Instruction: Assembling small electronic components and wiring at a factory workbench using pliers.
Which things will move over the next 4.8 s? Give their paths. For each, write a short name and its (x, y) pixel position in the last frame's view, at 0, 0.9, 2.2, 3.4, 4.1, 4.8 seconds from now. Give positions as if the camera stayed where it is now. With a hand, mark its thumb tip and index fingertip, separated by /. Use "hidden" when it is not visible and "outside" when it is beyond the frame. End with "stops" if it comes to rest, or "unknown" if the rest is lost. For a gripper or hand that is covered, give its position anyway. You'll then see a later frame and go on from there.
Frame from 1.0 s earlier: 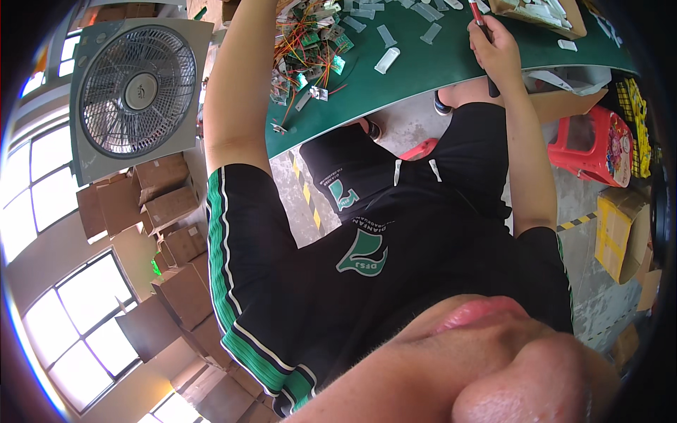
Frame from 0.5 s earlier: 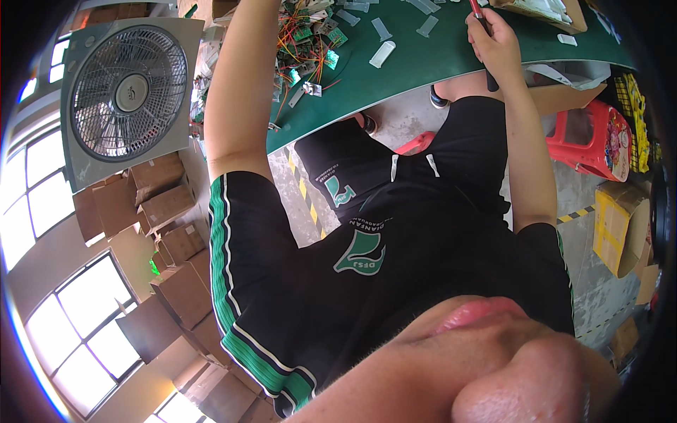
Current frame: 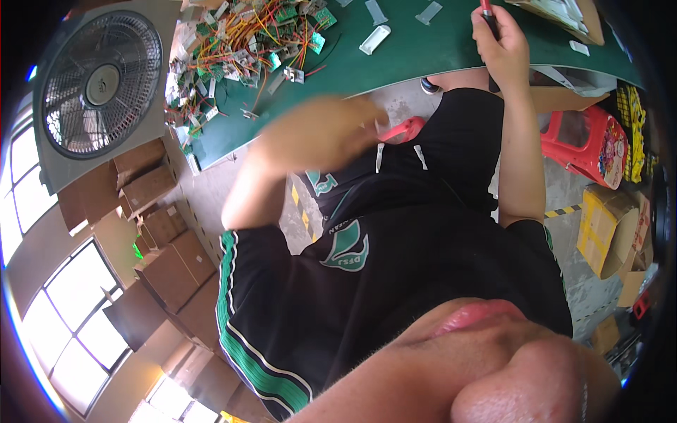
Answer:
small hand tool with red and black handle: (491, 26) (490, 5) (386, 48) hidden hidden hidden
small circuit board with orange and red wires: hidden hidden (277, 76) (375, 85) hidden hidden
left hand: (376, 132)/(378, 126) (373, 110)/(368, 106) (257, 93)/(269, 91) (356, 104)/(353, 89) (366, 61)/(356, 54) (361, 55)/(355, 48)
right hand: (479, 12)/(483, 22) (477, 9)/(477, 9) (371, 54)/(369, 63) (398, 78)/(410, 90) (378, 28)/(396, 27) (385, 29)/(406, 27)

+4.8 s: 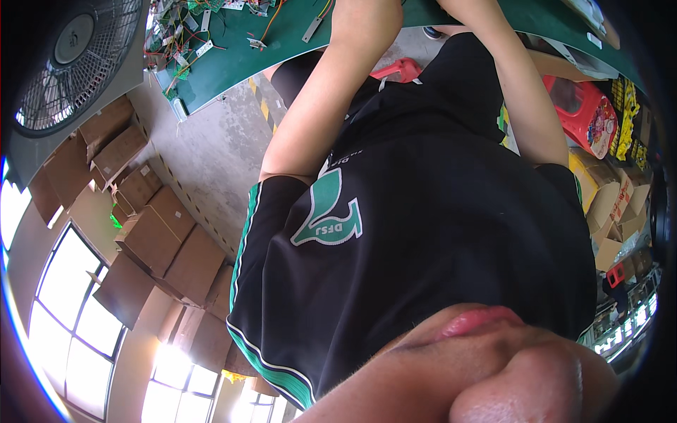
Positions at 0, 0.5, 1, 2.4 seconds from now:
left hand: outside (400, 0)/outside (404, 20)/outside outside

